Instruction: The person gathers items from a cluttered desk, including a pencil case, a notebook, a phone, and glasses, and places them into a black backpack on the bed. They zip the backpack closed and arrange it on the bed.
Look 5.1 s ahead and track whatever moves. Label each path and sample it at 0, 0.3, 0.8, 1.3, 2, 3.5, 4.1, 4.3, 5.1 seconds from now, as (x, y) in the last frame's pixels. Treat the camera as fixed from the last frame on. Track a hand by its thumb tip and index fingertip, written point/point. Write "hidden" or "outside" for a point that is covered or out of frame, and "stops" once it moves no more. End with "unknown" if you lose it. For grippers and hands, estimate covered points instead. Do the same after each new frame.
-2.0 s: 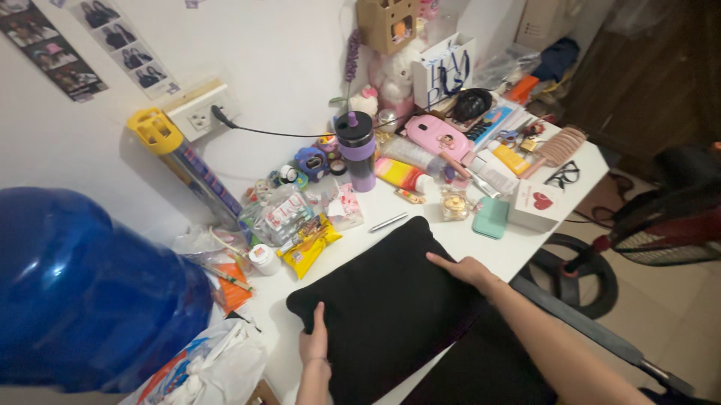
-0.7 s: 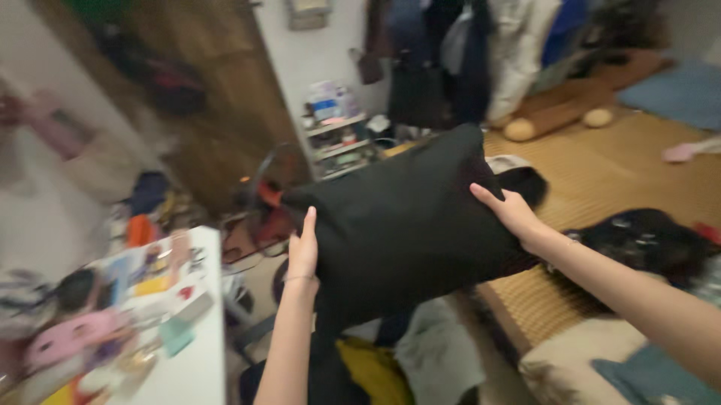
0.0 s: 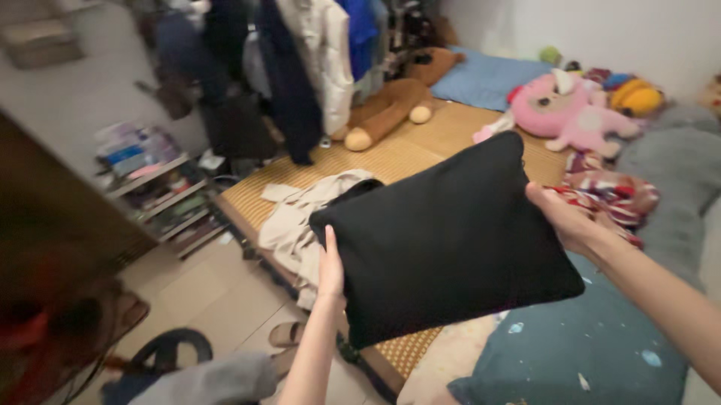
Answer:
black laptop sleeve: (445, 245) (462, 245) (478, 271) (482, 279) (467, 289) (502, 267) (488, 175) (471, 179) (454, 219)
black backpack: (466, 242) (466, 242) (466, 242) (466, 242) (457, 260) (445, 246) (431, 238) (436, 250) (435, 264)
left hand: (326, 229)/(337, 234) (358, 218)/(372, 228) (400, 240)/(415, 260) (437, 256)/(436, 269) (439, 235)/(433, 221) (428, 217)/(441, 216) (416, 260)/(433, 260) (417, 271)/(435, 271) (405, 273)/(422, 277)
right hand: (526, 187)/(503, 197) (512, 192)/(516, 192) (499, 207)/(506, 214) (496, 237)/(522, 239) (485, 296)/(503, 296) (552, 264)/(555, 263) (513, 139)/(517, 142) (487, 148)/(495, 154) (461, 205)/(471, 205)

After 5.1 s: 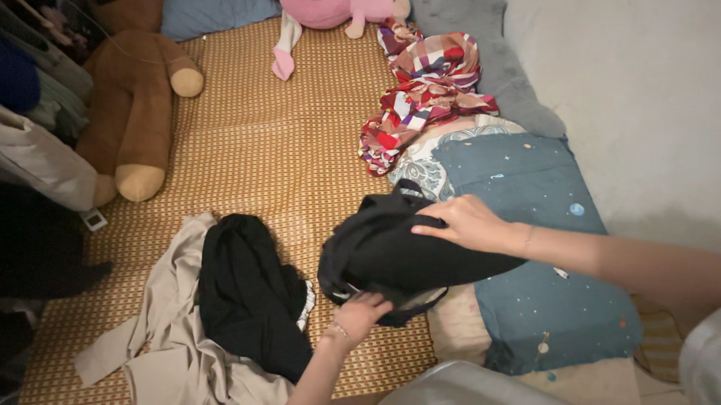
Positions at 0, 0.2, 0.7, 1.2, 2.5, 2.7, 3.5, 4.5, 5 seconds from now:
black laptop sleeve: (417, 253) (401, 263) (384, 271) (375, 279) (405, 283) (408, 281) (383, 319) (379, 298) (396, 275)
black backpack: (372, 264) (372, 268) (373, 279) (366, 273) (380, 274) (382, 277) (376, 291) (388, 286) (393, 280)
left hand: (367, 318)/(387, 307) (368, 323)/(388, 313) (351, 342)/(366, 326) (359, 347)/(355, 327) (383, 259)/(388, 245) (391, 256)/(396, 242) (393, 289)/(401, 273) (343, 309)/(343, 294) (359, 268)/(357, 254)
right hand: (416, 233)/(420, 218) (396, 256)/(397, 239) (355, 306)/(353, 288) (392, 303)/(347, 273) (401, 305)/(378, 285) (399, 307)/(380, 288) (399, 310)/(381, 299) (387, 268)/(389, 248) (410, 277)/(411, 270)

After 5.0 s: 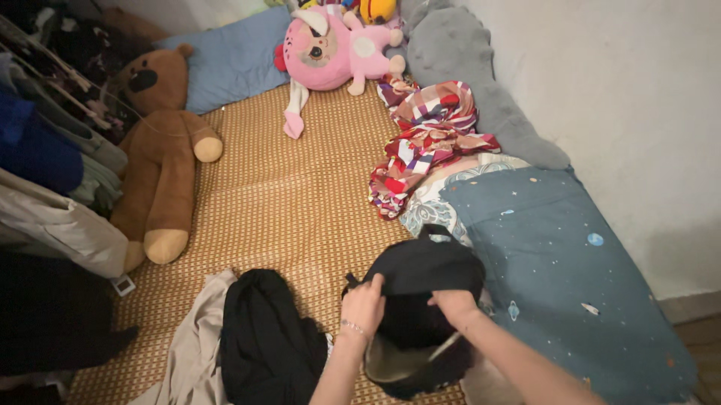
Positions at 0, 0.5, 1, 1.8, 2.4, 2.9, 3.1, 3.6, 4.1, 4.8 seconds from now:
black backpack: (417, 309) (426, 293) (454, 301) (450, 288) (464, 314) (464, 314) (464, 314) hidden hidden hidden
left hand: (380, 300)/(377, 286) (397, 260)/(401, 253) (414, 295)/(424, 295) (384, 250)/(388, 248) (289, 357)/(295, 346) outside outside unknown
right hand: (434, 304)/(435, 297) (453, 316)/(440, 302) (481, 344)/(484, 331) (466, 280)/(473, 276) (431, 321)/(436, 307) outside outside unknown

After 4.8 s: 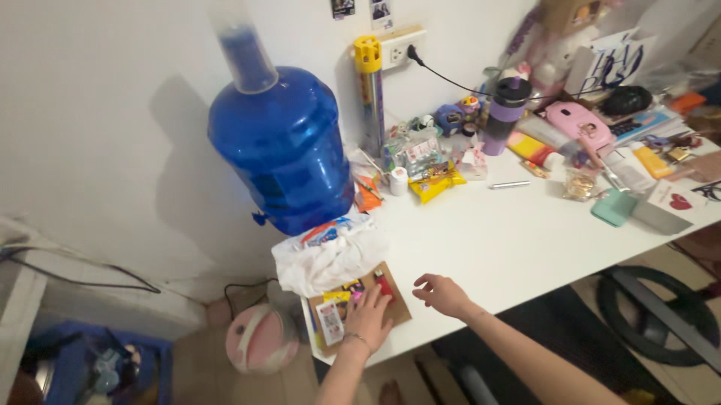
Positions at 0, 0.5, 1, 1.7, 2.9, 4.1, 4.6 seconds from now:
brown spiral notebook: (360, 308) (361, 304) (372, 307) (417, 276) (410, 221) outside hidden
left hand: (389, 323)/(388, 297) (375, 310)/(388, 288) (362, 300)/(372, 285) (355, 304)/(361, 287) (390, 218)/(369, 201) (674, 355)/(679, 368) outside
right hand: (416, 292)/(418, 286) (391, 282)/(399, 279) (397, 282)/(402, 283) (452, 251)/(457, 253) (463, 254)/(445, 250) outside unknown

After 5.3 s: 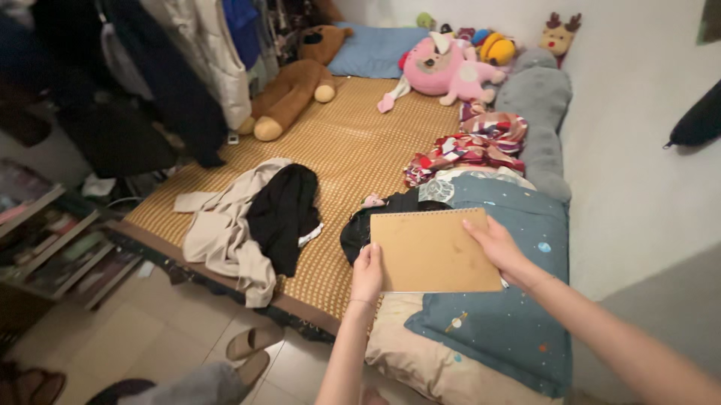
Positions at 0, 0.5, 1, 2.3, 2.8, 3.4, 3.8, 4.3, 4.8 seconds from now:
black backpack: (389, 225) (392, 248) (401, 240) (393, 230) (406, 229) (410, 234) (410, 234) (410, 234) hidden
brown spiral notebook: (435, 250) (450, 223) (467, 214) (385, 255) (400, 248) hidden hidden hidden hidden
left hand: (375, 245)/(383, 246) (386, 252)/(385, 252) (423, 245)/(426, 233) (367, 233)/(377, 204) (387, 230)/(397, 203) (372, 207)/(373, 198) (296, 204)/(290, 191) (150, 392)/(114, 383) outside
right hand: (466, 223)/(461, 219) (481, 202)/(488, 200) (497, 201)/(508, 203) (383, 258)/(401, 248) (401, 248)/(410, 238) (414, 196)/(416, 192) (349, 201)/(348, 192) (247, 286)/(236, 276) outside

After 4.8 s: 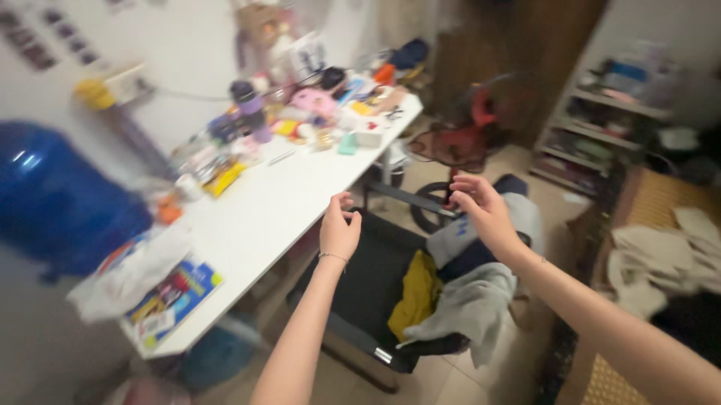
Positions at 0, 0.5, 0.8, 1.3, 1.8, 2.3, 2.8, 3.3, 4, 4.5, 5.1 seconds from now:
left hand: (355, 214)/(346, 196) (277, 216)/(267, 204) (241, 179)/(234, 168) (238, 134)/(235, 124) (274, 117)/(270, 106) (299, 119)/(295, 105) (306, 117)/(306, 107) stops
right hand: (457, 196)/(454, 182) (341, 174)/(336, 162) (287, 149)/(285, 140) (273, 123)/(277, 116) (295, 104)/(299, 99) (313, 104)/(308, 92) (311, 113)/(311, 103) (309, 110)/(309, 103) (312, 110)/(312, 109) (311, 112)/(308, 109) (318, 111)/(317, 112)

